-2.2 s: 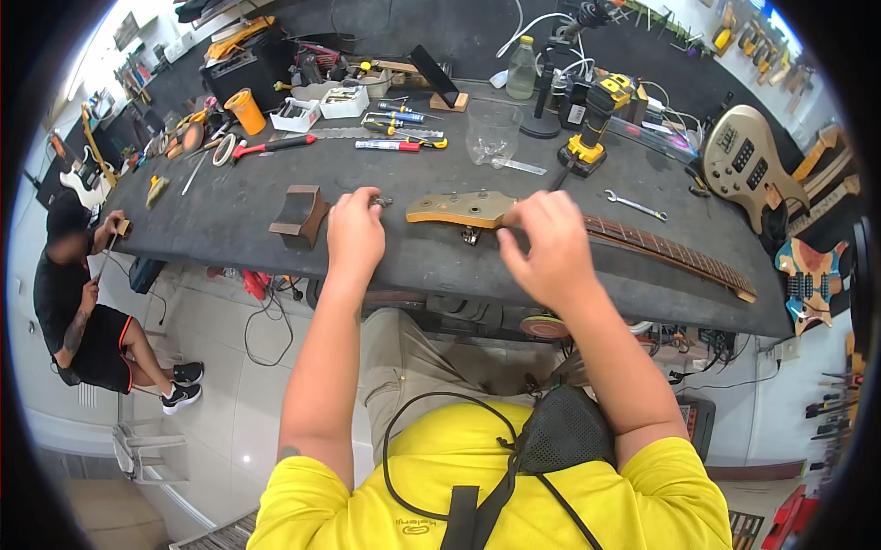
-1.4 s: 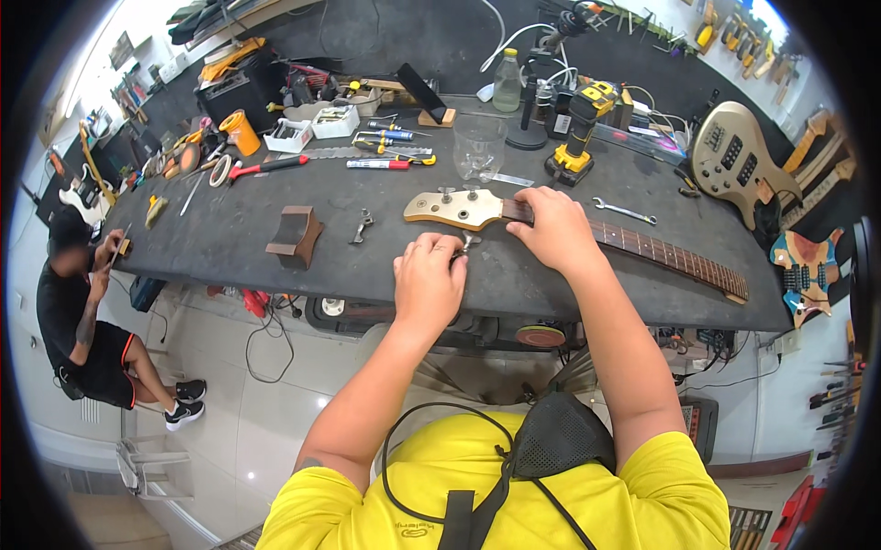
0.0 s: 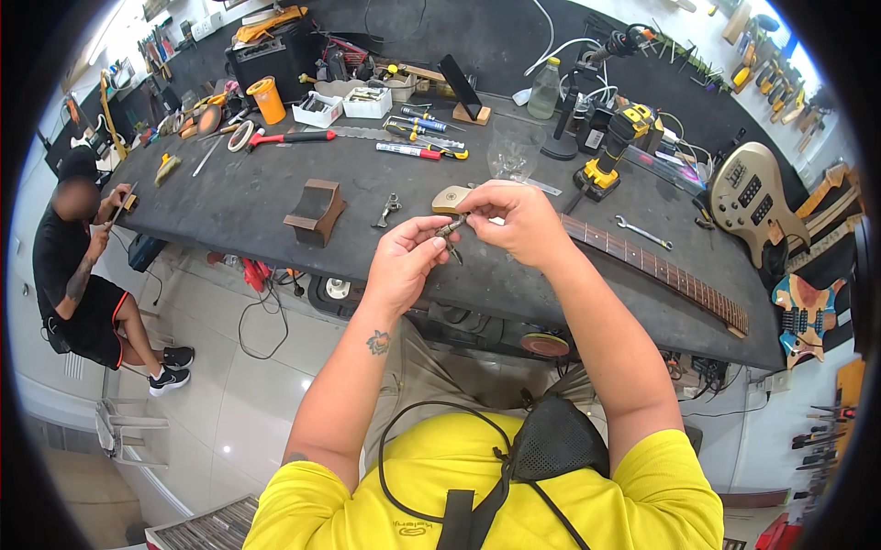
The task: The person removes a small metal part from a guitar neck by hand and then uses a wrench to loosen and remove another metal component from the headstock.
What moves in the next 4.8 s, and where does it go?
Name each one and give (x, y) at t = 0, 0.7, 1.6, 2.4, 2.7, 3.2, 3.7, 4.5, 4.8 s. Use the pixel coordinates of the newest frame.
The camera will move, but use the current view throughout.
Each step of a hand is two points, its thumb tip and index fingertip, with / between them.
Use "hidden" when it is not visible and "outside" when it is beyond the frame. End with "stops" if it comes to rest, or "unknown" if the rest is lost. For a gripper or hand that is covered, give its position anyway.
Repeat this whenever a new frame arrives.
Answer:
metal tuning machine: (449, 231) (442, 230) (448, 244) (449, 241) (449, 245) (449, 245) (449, 248) (445, 243) (362, 203)
small metal tuner bushing: (463, 219) (448, 224) hidden (461, 237) hidden hidden hidden hidden hidden
left hand: (441, 236)/(448, 217) (434, 229)/(433, 214) (442, 241)/(441, 227) (437, 245)/(435, 228) (439, 245)/(436, 230) (439, 245)/(439, 231) (441, 246)/(441, 232) (440, 248)/(430, 233) (368, 211)/(359, 212)
right hand: (474, 216)/(462, 200) (449, 208)/(456, 216) (454, 228)/(460, 235) (460, 229)/(464, 240) (457, 232)/(466, 239) (453, 242)/(467, 243) (457, 244)/(469, 243) (461, 246)/(477, 253) (457, 248)/(476, 253)

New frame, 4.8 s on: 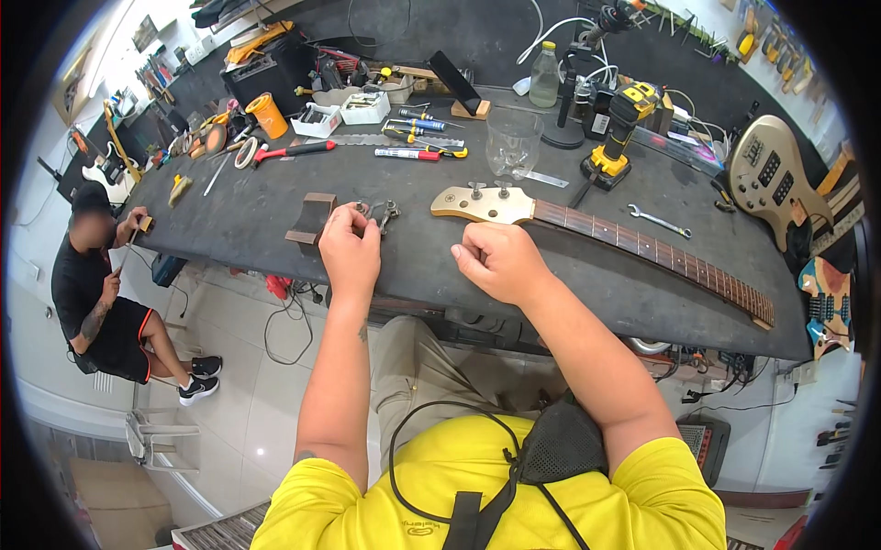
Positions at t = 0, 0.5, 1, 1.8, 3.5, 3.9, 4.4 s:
wooden guitar neck with cream headstock: (606, 231) (613, 234) (609, 236) (595, 248) (600, 258) (588, 254) (588, 253)
silver combination wrench: (659, 221) (659, 221) (659, 221) (659, 221) (532, 185) (519, 188) (508, 183)
left hand: (370, 217)/(360, 220) (368, 227)/(363, 219) (445, 222)/(456, 199) (455, 216)/(473, 199) (456, 238)/(469, 209) stops
right hand: (457, 250)/(479, 254) (553, 234)/(564, 203) (567, 234)/(578, 203) (479, 204)/(483, 193) (537, 179)/(528, 176) (525, 189)/(511, 185) (517, 183)/(499, 182)

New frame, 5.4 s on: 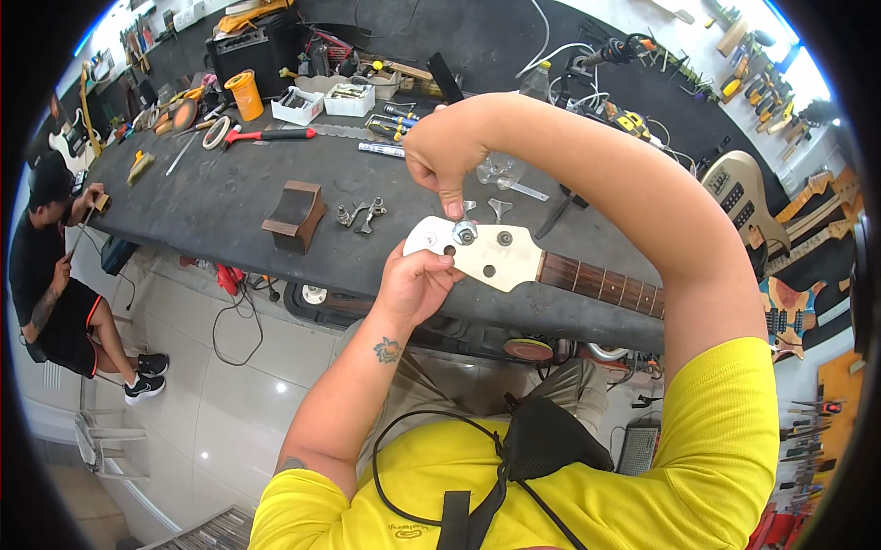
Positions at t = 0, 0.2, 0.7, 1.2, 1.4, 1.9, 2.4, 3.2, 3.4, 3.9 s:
wooden guitar neck with cream headstock: (586, 279) (587, 273) (592, 267) (587, 264) (586, 265) (597, 274) (587, 261) (574, 261) stops
silver combination wrench: (449, 195) (452, 190) (517, 181) (511, 192) (505, 191) (449, 192) (576, 176) (511, 207) stops
left hand: (443, 251)/(459, 220) (444, 247)/(460, 216) (451, 236)/(467, 212) (449, 238)/(466, 211) (447, 239)/(466, 211) (450, 246)/(464, 213) (450, 237)/(468, 212) stops
right hand: (459, 218)/(459, 187) (463, 208)/(464, 176) (508, 188)/(514, 180) (501, 202)/(507, 193) (500, 198)/(505, 187) (457, 199)/(442, 184) (574, 177)/(590, 172) (510, 202)/(503, 201) stops

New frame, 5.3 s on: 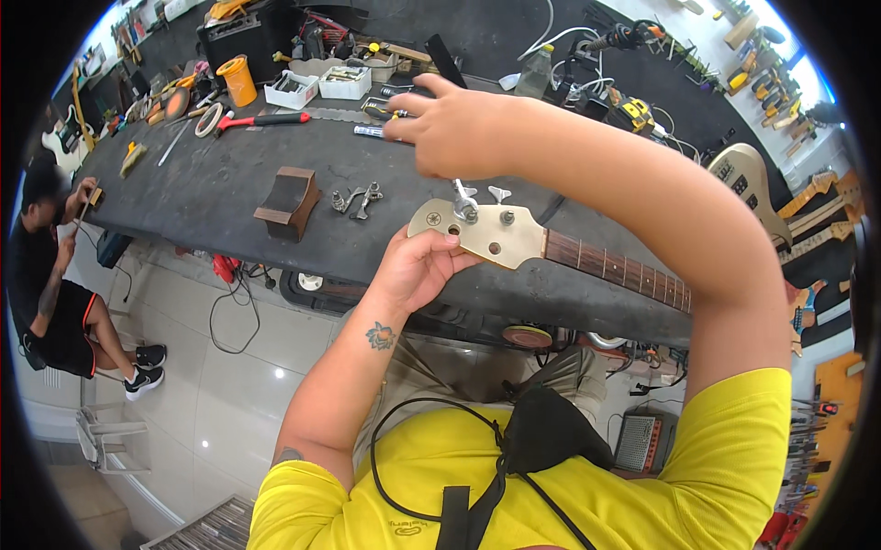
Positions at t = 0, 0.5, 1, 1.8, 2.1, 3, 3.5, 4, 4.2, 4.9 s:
silver combination wrench: (456, 179) (595, 158) (642, 236) (641, 238) (641, 238) (641, 238) (641, 238) (641, 238) (640, 248) (515, 200)
left hand: (450, 232)/(471, 205) (448, 233)/(466, 207) (389, 205)/(369, 194) (507, 120)/(500, 108) (503, 96)/(501, 90) (444, 221)/(455, 199) (458, 234)/(460, 208) (459, 240)/(464, 206) (456, 235)/(455, 192) (441, 252)/(454, 206)
right hand: (456, 162)/(452, 165) (607, 156)/(609, 152) (633, 226)/(641, 215) (610, 248)/(616, 245) (612, 247)/(618, 244) (486, 241)/(479, 201) (487, 223)/(485, 213) (630, 224)/(631, 218) (633, 242)/(636, 233) (511, 203)/(501, 195)

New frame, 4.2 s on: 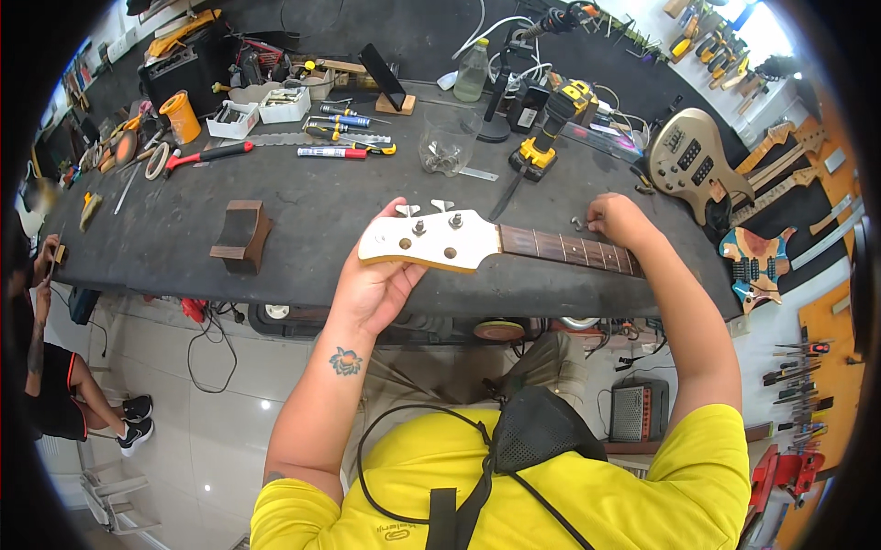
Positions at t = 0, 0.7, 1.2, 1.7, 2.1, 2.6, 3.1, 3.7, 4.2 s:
wooden guitar neck with cream headstock: (555, 247) (542, 256) (550, 257) (556, 257) (560, 260) (557, 264) (558, 265) (557, 263) (549, 256)
silver combination wrench: (600, 227) (464, 200) (465, 217) (466, 222) (467, 225) (375, 207) (366, 207) (388, 193) (364, 223)
left hand: (410, 243)/(405, 200) (396, 263)/(405, 214) (399, 264)/(408, 213) (401, 262)/(413, 211) (401, 265)/(412, 214) (399, 265)/(411, 220) stops
right hand: (592, 222)/(595, 213) (461, 203)/(450, 197) (461, 220)/(453, 216) (474, 217)/(450, 213) (479, 215)/(449, 218) (401, 213)/(399, 216) (420, 224)/(411, 222) (406, 210)/(396, 210) (400, 221)/(352, 208)

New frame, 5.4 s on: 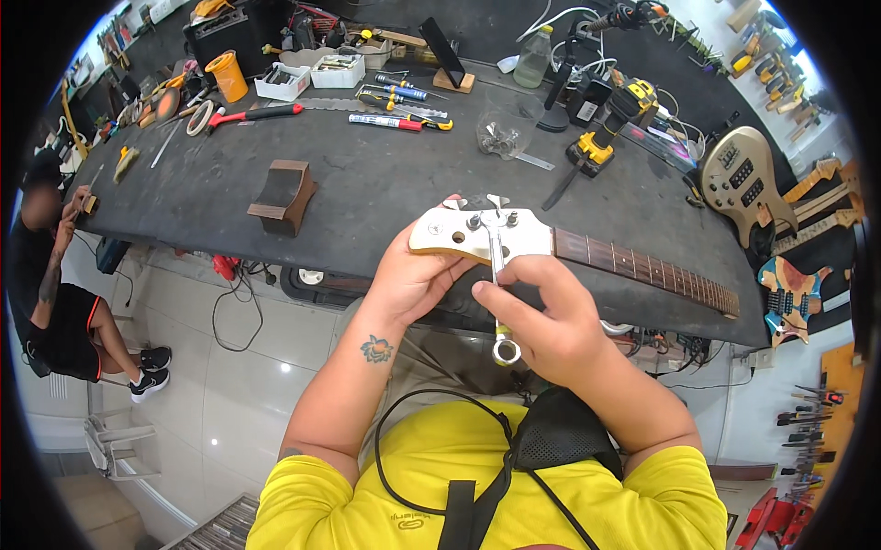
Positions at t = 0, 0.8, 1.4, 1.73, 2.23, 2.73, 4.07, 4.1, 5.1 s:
silver combination wrench: (498, 279) (468, 291) (478, 294) (464, 290) (527, 246) (530, 218) hidden hidden hidden
right hand: (498, 305)/(484, 283) (464, 323)/(463, 300) (444, 352)/(469, 301) (433, 342)/(453, 297) (573, 264)/(552, 228) (573, 221)/(558, 199) (488, 223)/(492, 213) (488, 222)/(491, 213) (500, 232)/(485, 222)

